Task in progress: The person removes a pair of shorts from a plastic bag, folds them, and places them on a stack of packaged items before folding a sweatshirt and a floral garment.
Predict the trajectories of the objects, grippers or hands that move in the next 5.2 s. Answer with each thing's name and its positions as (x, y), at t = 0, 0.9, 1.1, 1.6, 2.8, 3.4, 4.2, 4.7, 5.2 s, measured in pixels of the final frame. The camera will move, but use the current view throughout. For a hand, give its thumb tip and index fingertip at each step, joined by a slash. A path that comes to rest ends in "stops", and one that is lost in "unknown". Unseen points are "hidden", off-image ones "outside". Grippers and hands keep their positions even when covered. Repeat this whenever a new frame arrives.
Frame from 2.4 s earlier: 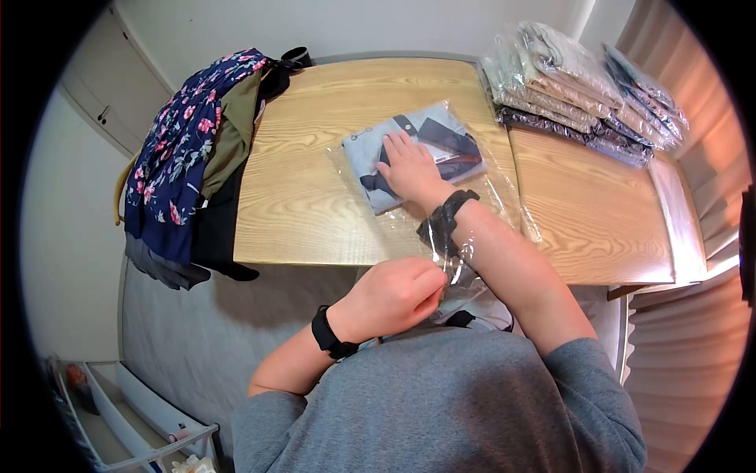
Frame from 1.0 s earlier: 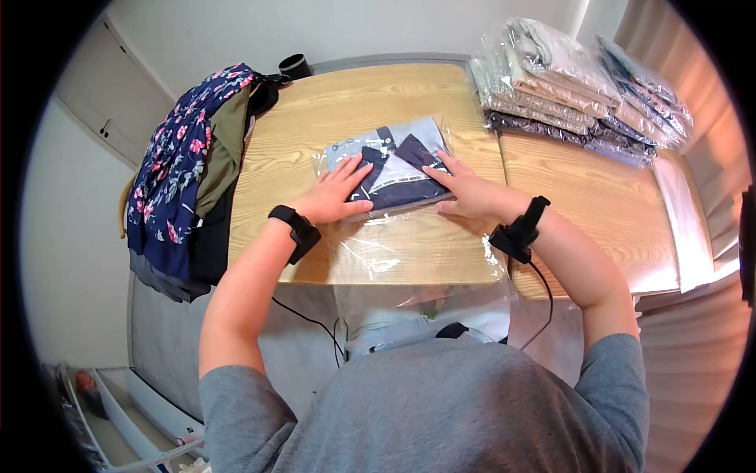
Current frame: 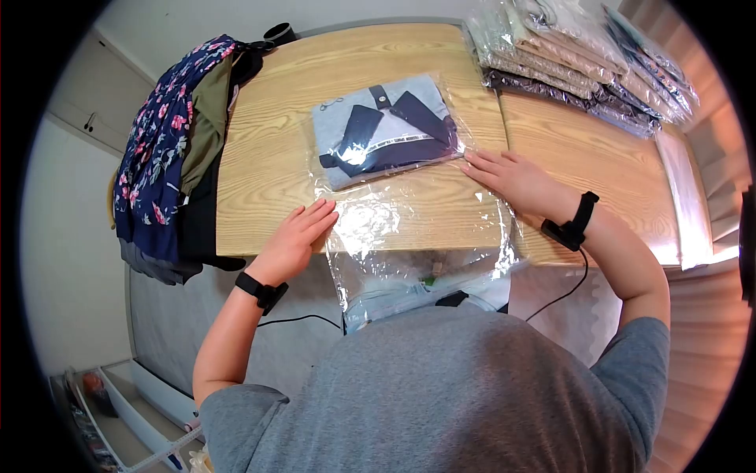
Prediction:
folded grey-blue shirt in clear plastic bag: (386, 136) (387, 160) (385, 161) (382, 159) (366, 166) (371, 161) (369, 160) (375, 157) (375, 159)
left hand: (308, 236)/(336, 210) (299, 198)/(315, 215) (298, 186)/(308, 214) (302, 178)/(306, 206) (359, 173)/(349, 136) (366, 188)/(354, 145) (370, 192)/(364, 145) (370, 193)/(360, 149) (340, 190)/(347, 149)
right hand: (505, 184)/(464, 164) (482, 174)/(482, 186) (468, 145)/(479, 176) (476, 171)/(474, 190) (387, 169)/(378, 136) (388, 175)/(377, 142) (384, 172)/(374, 142) (384, 170)/(374, 141) (421, 169)/(420, 134)

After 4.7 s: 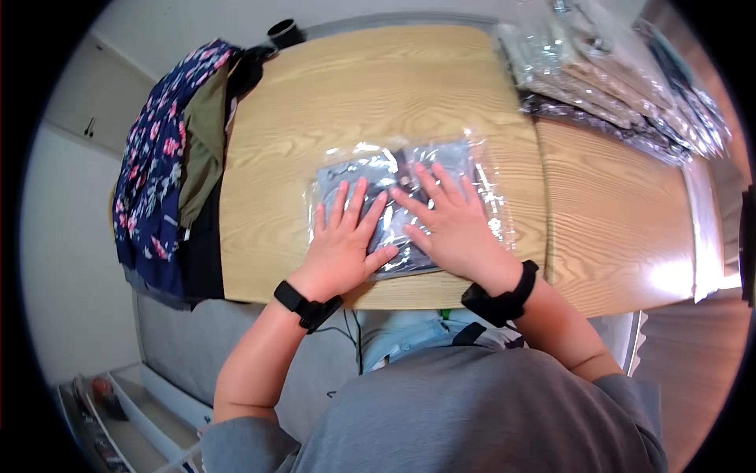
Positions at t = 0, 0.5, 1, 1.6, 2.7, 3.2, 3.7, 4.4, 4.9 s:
folded grey-blue shirt in clear plastic bag: (399, 208) (389, 204) (405, 205) (393, 204) (417, 143) (437, 189) (446, 180) (546, 235) hidden
left hand: (393, 248)/(381, 194) (360, 248)/(367, 201) (343, 293)/(346, 258) (286, 243)/(299, 237) (328, 194)/(329, 189) (369, 233)/(362, 244) (374, 220)/(382, 225) (333, 256)/(356, 268) (363, 270)/(369, 286)
right hand: (410, 225)/(398, 188) (453, 226)/(455, 185) (492, 256)/(490, 228) (495, 259)/(500, 178) (544, 165)/(531, 152) (533, 216)/(529, 204) (499, 226)/(469, 233) (635, 261)/(617, 234) unknown

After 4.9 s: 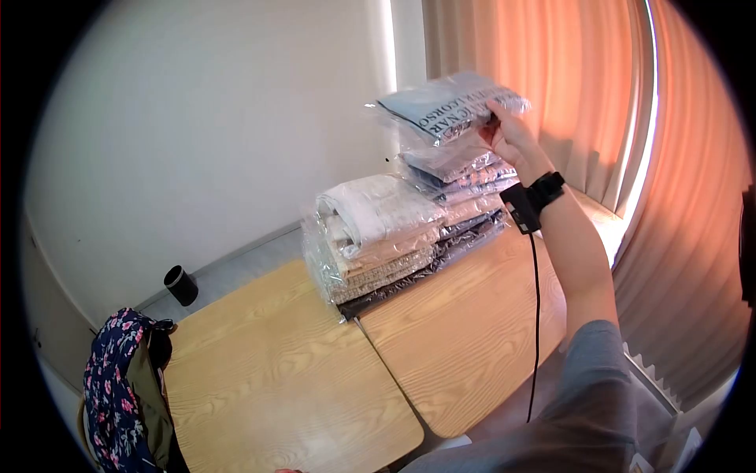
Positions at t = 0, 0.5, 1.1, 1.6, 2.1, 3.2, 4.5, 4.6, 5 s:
folded grey-blue shirt in clear plastic bag: (446, 106) (454, 127) (461, 147) stops
navy floral dress: (113, 384) (113, 384) (113, 384) (113, 384) (114, 415) (347, 412) (634, 352) (638, 372) (551, 450)

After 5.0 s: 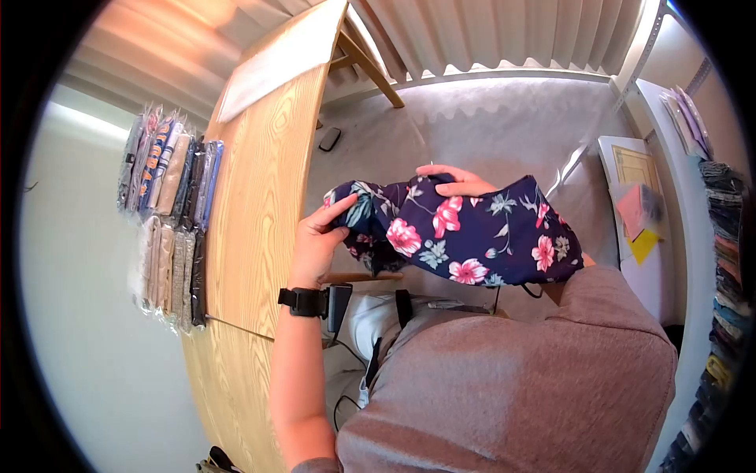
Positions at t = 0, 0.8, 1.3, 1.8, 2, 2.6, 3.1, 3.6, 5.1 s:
navy floral dress: (455, 231) (424, 179) (382, 177) (383, 216) (393, 222) (404, 161) (401, 181) (381, 196) (383, 200)
left hand: (347, 230)/(353, 193) (418, 233)/(396, 210) (302, 157)/(307, 158) (296, 162)/(317, 167) (327, 165)/(346, 171) (328, 210)/(290, 172) (270, 187)/(272, 178) (269, 184)/(277, 183) (333, 127)/(339, 141)
right hand: (441, 178)/(419, 167) (369, 155)/(367, 133) (436, 132)/(434, 96) (391, 164)/(386, 155) (353, 201)/(350, 175) (411, 69)/(398, 76) (502, 31)/(484, 29) (495, 65)/(485, 63) (352, 106)/(358, 139)

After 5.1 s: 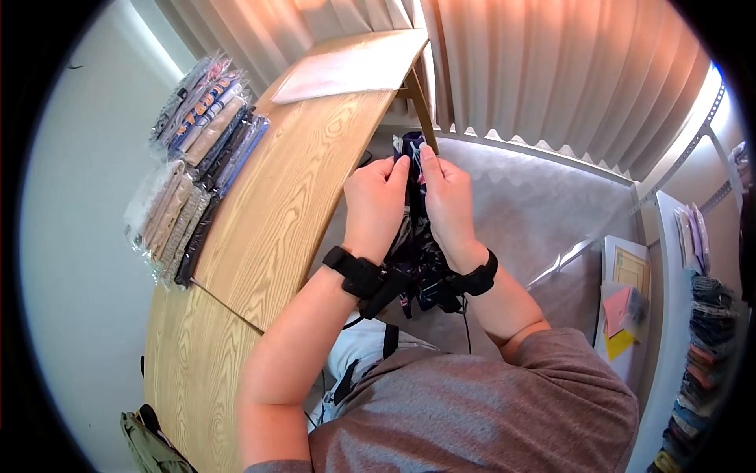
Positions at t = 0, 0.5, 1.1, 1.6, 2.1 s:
navy floral dress: (416, 236) (416, 248) (435, 260) (402, 248) (325, 240)
left hand: (404, 157)/(401, 171) (380, 146)/(410, 174) (409, 213)/(409, 161) (389, 210)/(382, 210) (332, 220)/(336, 224)
right hand: (426, 146)/(417, 175) (398, 190)/(396, 175) (428, 214)/(400, 195) (418, 190)/(405, 173) (337, 192)/(329, 190)

